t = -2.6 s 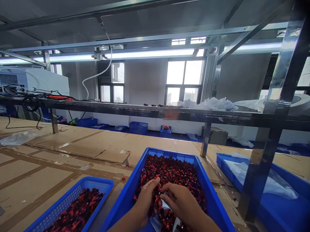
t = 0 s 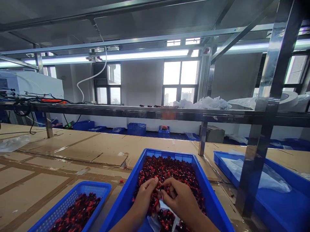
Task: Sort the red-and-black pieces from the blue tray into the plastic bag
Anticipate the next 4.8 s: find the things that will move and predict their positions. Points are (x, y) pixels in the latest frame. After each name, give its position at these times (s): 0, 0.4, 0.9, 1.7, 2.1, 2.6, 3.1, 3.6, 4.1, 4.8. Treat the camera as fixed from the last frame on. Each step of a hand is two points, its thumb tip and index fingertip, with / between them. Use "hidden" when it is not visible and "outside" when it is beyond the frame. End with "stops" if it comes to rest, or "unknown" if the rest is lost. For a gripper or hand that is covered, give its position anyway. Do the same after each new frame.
handful of red-and-black pieces: (155, 200) (155, 200) (156, 205) (157, 202) (156, 210) (154, 203) (153, 203) (160, 193) (159, 194) (177, 193)
left hand: (157, 177)/(161, 184) (157, 177)/(161, 187) (160, 180)/(164, 194) (155, 176)/(163, 200) (159, 180)/(170, 201) (159, 181)/(161, 195) (160, 187)/(165, 186) unknown
right hand: (164, 192)/(163, 189) (166, 191)/(165, 186) (163, 188)/(162, 185) (165, 182)/(166, 191) (160, 205)/(155, 200) (163, 193)/(160, 181) (165, 192)/(161, 186) (164, 184)/(165, 190) (162, 191)/(157, 187) (172, 177)/(168, 189)

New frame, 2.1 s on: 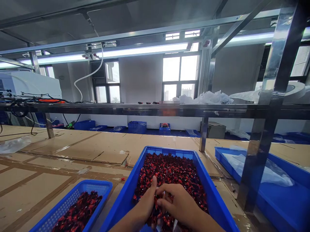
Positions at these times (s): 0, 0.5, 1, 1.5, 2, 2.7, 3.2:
handful of red-and-black pieces: (157, 208) (155, 200) (154, 200) (160, 190) (160, 192) (178, 190) (167, 191)
left hand: (159, 177)/(171, 197) (159, 178)/(162, 192) (161, 185)/(166, 184) unknown
right hand: (161, 202)/(156, 198) (163, 191)/(161, 178) (166, 189)/(162, 184) (164, 181)/(165, 187) (162, 189)/(157, 184) (172, 174)/(169, 186) (163, 191)/(158, 186)

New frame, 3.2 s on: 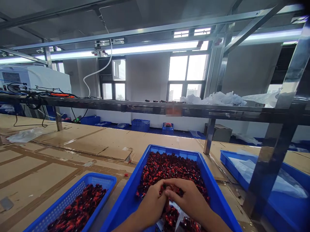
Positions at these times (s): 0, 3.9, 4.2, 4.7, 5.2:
handful of red-and-black pieces: (172, 191) (154, 192) (154, 196) (156, 204) (158, 193)
left hand: (171, 187)/(173, 189) (160, 181)/(160, 184) (162, 181)/(161, 186) (166, 192)/(163, 195) unknown
right hand: (168, 190)/(163, 185) (158, 198)/(155, 197) (160, 204)/(155, 202) (162, 201)/(159, 199) (163, 193)/(161, 193)

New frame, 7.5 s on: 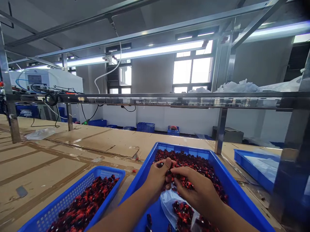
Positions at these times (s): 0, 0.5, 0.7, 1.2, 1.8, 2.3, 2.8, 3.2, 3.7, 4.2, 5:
handful of red-and-black pieces: (170, 176) (172, 178) (171, 177) (178, 192) (172, 185) (177, 184) (173, 184) (174, 178) (173, 179) (170, 180) (175, 180)
left hand: (171, 158)/(174, 163) (173, 159)/(177, 169) (174, 161)/(175, 172) (190, 195)/(186, 201) (179, 186)/(179, 195) (180, 186)/(181, 191) (185, 182)/(179, 192) (175, 163)/(177, 170) (172, 163)/(175, 178) (166, 158)/(172, 179) (177, 164)/(177, 180)
right hand: (179, 180)/(173, 172) (174, 181)/(170, 174) (176, 183)/(168, 171) (186, 162)/(182, 156) (176, 183)/(177, 187) (184, 183)/(183, 180) (181, 174)/(176, 170) (186, 164)/(185, 170) (177, 176)/(172, 171) (176, 168)/(180, 177) (174, 183)/(179, 181)

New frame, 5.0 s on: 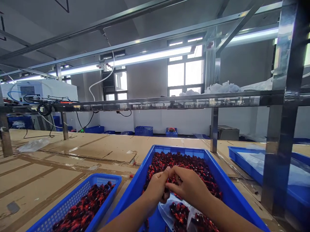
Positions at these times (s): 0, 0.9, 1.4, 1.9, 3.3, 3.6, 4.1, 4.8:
handful of red-and-black pieces: (169, 181) (166, 186) (171, 181) (167, 182) (164, 178) (161, 177) (161, 175) (165, 181)
left hand: (169, 165)/(171, 181) (172, 168)/(172, 184) (175, 173)/(177, 174) (168, 165)/(174, 174) (162, 160)/(166, 167) (154, 155)/(161, 165) (155, 157)/(164, 166) (163, 161)/(170, 177)
right hand: (167, 184)/(172, 181) (167, 188)/(165, 182) (175, 167)/(178, 170) (167, 180)/(166, 173) (168, 172)/(169, 172) (165, 177)/(165, 172) (166, 173)/(169, 184) (170, 179)/(166, 176)

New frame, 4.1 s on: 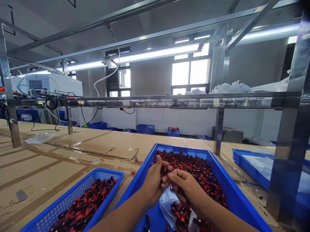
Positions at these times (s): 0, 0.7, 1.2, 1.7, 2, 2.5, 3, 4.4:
handful of red-and-black pieces: (165, 173) (169, 179) (170, 181) (169, 179) (171, 181) (168, 178) (169, 183) (166, 189)
left hand: (159, 154)/(167, 165) (168, 159)/(173, 176) (172, 162)/(173, 177) (166, 159)/(175, 168) (171, 163)/(178, 170) (167, 159)/(174, 177) (173, 166)/(172, 184) (172, 168)/(169, 185)
right hand: (170, 172)/(172, 183) (174, 177)/(170, 174) (173, 176)/(171, 169) (178, 169)/(173, 168) (172, 186)/(168, 188) (173, 181)/(172, 179) (173, 182)/(173, 179) (170, 191)/(167, 190)

